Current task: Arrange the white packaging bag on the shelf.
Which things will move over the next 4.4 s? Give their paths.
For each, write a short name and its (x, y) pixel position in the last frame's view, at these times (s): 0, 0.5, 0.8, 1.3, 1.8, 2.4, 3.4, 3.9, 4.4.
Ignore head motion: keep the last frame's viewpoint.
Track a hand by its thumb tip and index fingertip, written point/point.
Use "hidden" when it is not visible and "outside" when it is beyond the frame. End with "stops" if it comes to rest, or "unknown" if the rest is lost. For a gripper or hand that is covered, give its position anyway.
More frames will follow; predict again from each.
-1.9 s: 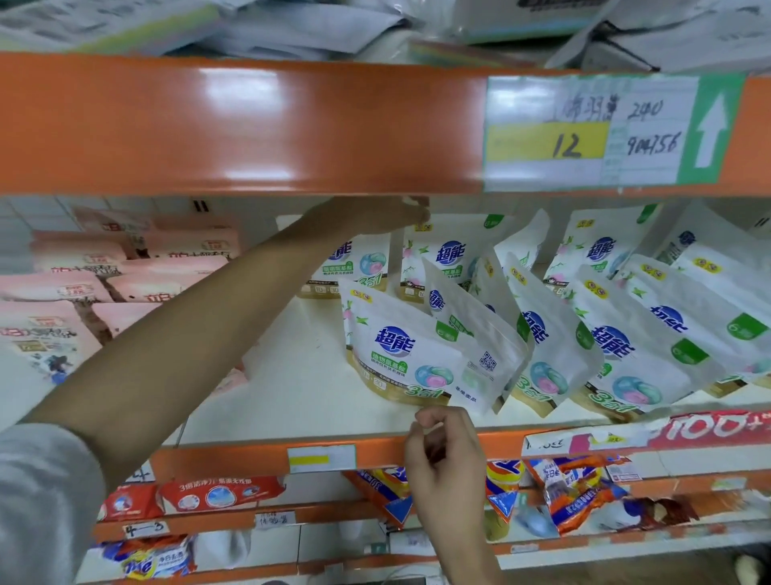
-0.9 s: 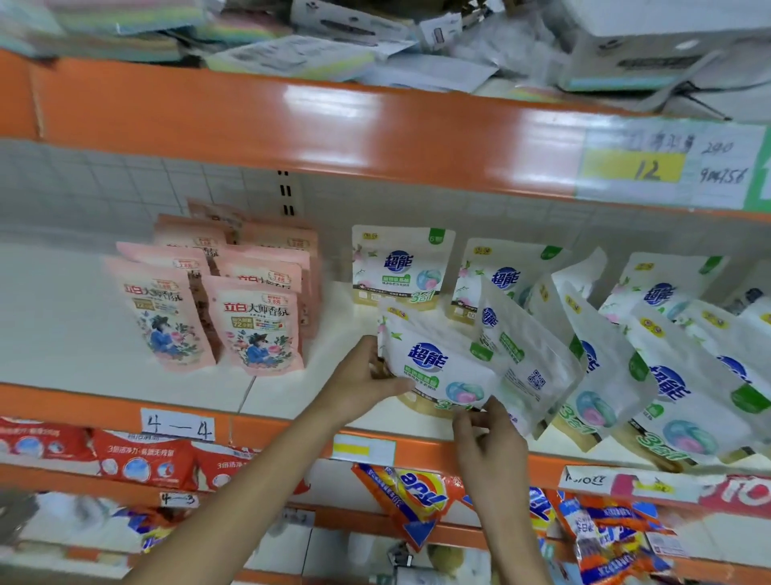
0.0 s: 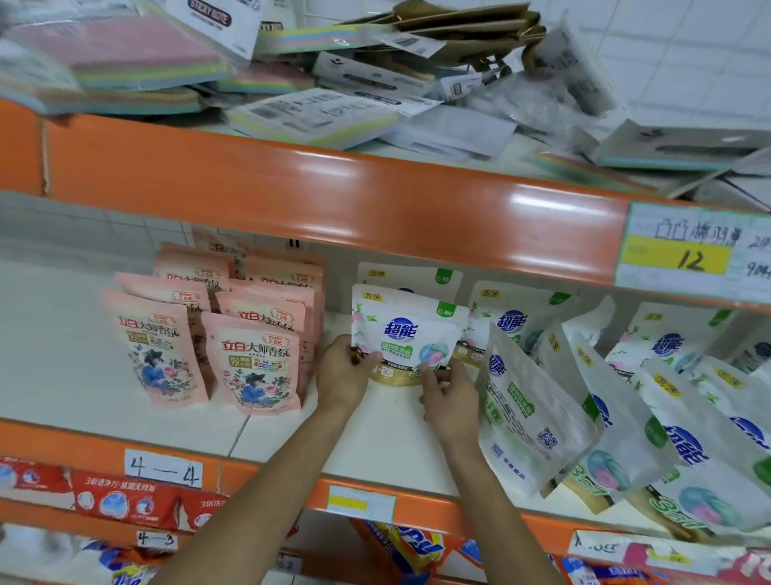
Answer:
white detergent pouch: (404, 335) (402, 323) (400, 321) (418, 314) stops
white detergent pouch: (531, 413) (531, 413) (531, 413) (531, 413) (542, 426) (527, 406) (427, 414) (412, 395) (411, 359)
left hand: (381, 355)/(370, 347) (380, 343)/(367, 336) (379, 343)/(369, 333) (410, 378)/(410, 378) (535, 379)/(547, 359) (559, 489)/(490, 391) (382, 420)/(401, 421) (380, 426)/(367, 413) (390, 382)/(374, 353)
right hand: (424, 365)/(430, 373) (420, 356)/(426, 355) (420, 358)/(426, 352) (432, 422)/(424, 407) (512, 517)/(500, 505) (531, 536)/(519, 535) (492, 485)/(503, 466) (427, 440)/(440, 416) (424, 396)/(438, 370)

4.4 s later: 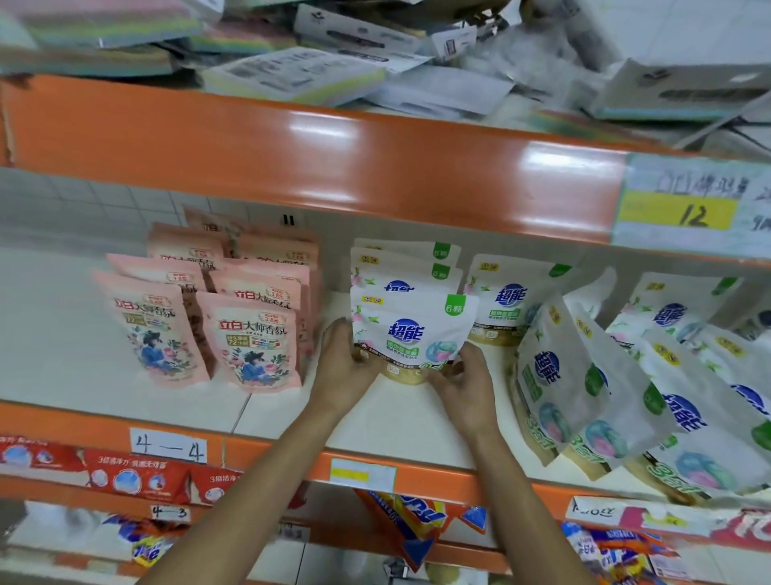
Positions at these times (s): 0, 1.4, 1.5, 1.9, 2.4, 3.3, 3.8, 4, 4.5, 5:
white detergent pouch: (410, 334) (405, 323) (402, 321) (400, 322) (399, 318) (413, 309) stops
white detergent pouch: (552, 376) (552, 376) (552, 376) (552, 376) (552, 376) (552, 376) (552, 376) (552, 377) (555, 385) (536, 404)
left hand: (389, 357)/(372, 330) (381, 341)/(372, 321) (377, 340)/(370, 322) (378, 343)/(369, 325) (377, 341)/(366, 322) (443, 394)/(449, 386) (504, 363)/(515, 326) (510, 373)/(528, 321) (518, 373)/(519, 343) (483, 401)/(487, 384)
right hand: (423, 371)/(437, 345) (418, 361)/(429, 342) (414, 360)/(426, 344) (414, 362)/(425, 346) (413, 357)/(424, 340) (461, 419)/(461, 398) (568, 467)/(566, 460) (569, 462)/(572, 430) (573, 444)/(563, 452) (571, 446)/(563, 454)

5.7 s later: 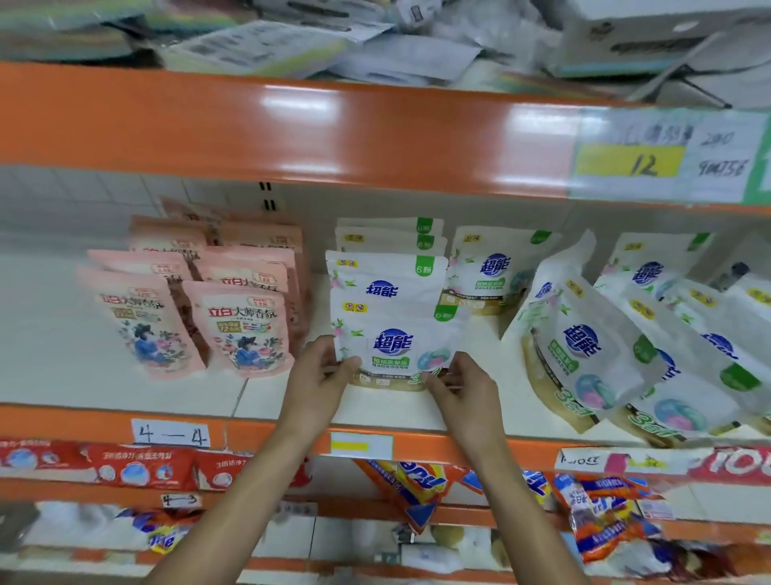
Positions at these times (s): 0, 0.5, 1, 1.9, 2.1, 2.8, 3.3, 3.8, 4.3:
white detergent pouch: (394, 345) (387, 325) (385, 320) (387, 298) stops
white detergent pouch: (587, 355) (587, 355) (587, 355) (587, 355) (587, 355) (586, 370) (496, 383) (381, 360) (378, 346)
left hand: (356, 356)/(356, 344) (349, 338)/(346, 328) (355, 347)/(349, 327) (523, 386)/(530, 371) (527, 364)/(530, 337) (539, 391)/(535, 348) (458, 395)/(451, 378) (355, 380)/(349, 367) (348, 365)/(336, 347)
right hand: (426, 373)/(437, 375) (417, 351)/(423, 345) (416, 356)/(422, 343) (578, 436)/(578, 430) (611, 431)/(623, 426) (597, 416)/(595, 429) (526, 407)/(527, 431) (406, 388)/(416, 380) (406, 381)/(417, 363)

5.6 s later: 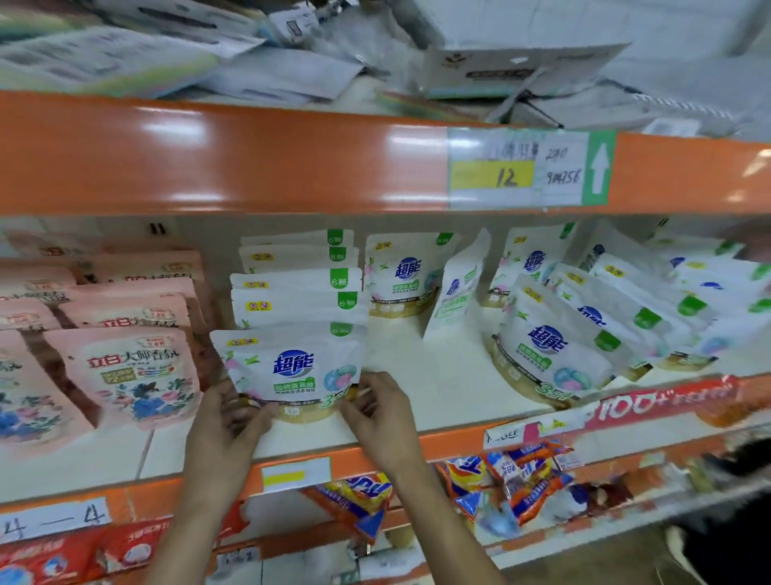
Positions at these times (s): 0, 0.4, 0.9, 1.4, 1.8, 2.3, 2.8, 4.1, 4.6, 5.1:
white detergent pouch: (553, 346) (553, 346) (553, 346) (553, 346) (553, 346) (553, 346) (543, 344) (438, 361) (430, 368) (432, 368)
white detergent pouch: (458, 286) (458, 286) (458, 286) (458, 286) (458, 286) (458, 286) (458, 286) (458, 286) (458, 286) (474, 277)
left hand: (276, 408)/(253, 387) (266, 412)/(241, 383) (237, 442)/(223, 426) (455, 347)/(461, 343) (434, 331)/(435, 331) (435, 345)/(441, 343) (450, 366)/(446, 362) (426, 385)/(416, 364) (419, 390)/(408, 370) (421, 390)/(410, 371)
right hand: (339, 402)/(343, 380) (339, 400)/(347, 376) (376, 420)/(381, 379) (457, 411)/(451, 398) (489, 411)/(490, 405) (587, 395)/(616, 384) (568, 366)/(565, 376) (481, 335)/(474, 330) (448, 353)/(428, 340) (448, 343)/(438, 326)

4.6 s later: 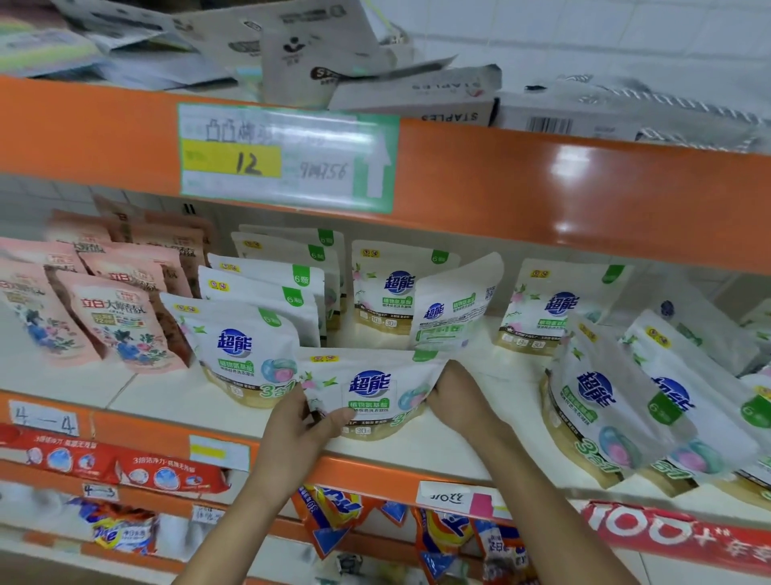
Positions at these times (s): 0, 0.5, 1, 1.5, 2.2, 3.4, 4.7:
white detergent pouch: (370, 390) (370, 390) (370, 388) (370, 388) (371, 382) (371, 380) (403, 335)
white detergent pouch: (454, 306) (471, 306) (500, 312) (500, 314) (505, 309) stops
white detergent pouch: (398, 286) (398, 286) (398, 286) (398, 286) (400, 284) (399, 278) (393, 254)
left hand: (349, 409)/(345, 385) (350, 410)/(344, 386) (351, 410)/(345, 385) (352, 410)/(344, 387) (347, 419)/(330, 383) (291, 426)/(284, 410) (373, 360)/(358, 336)
right hand: (418, 382)/(405, 364) (421, 372)/(421, 351) (484, 368)/(492, 376) (494, 390)/(496, 387) (425, 321)/(456, 284) (423, 313)/(427, 298) (432, 375)/(427, 353)

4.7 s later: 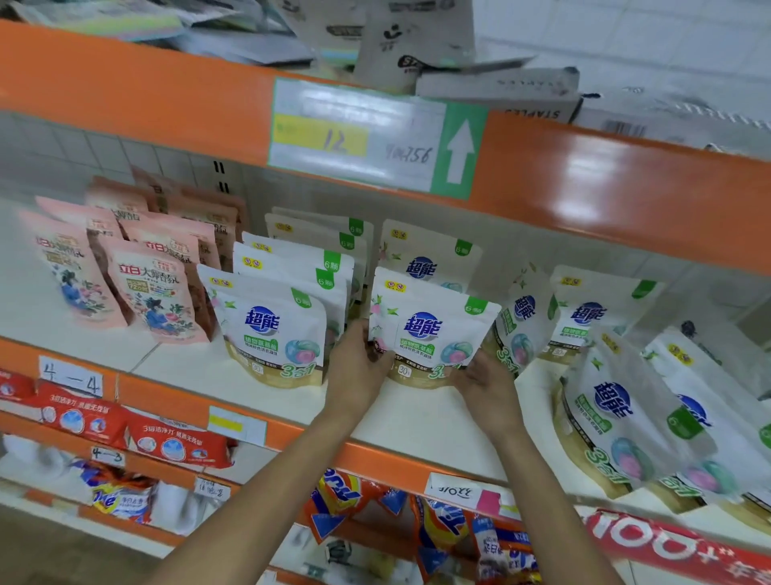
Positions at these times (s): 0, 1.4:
white detergent pouch: (425, 329) (423, 296)
left hand: (393, 352)/(379, 327) (404, 322)/(385, 298)
right hand: (449, 371)/(446, 350) (442, 331)/(443, 314)

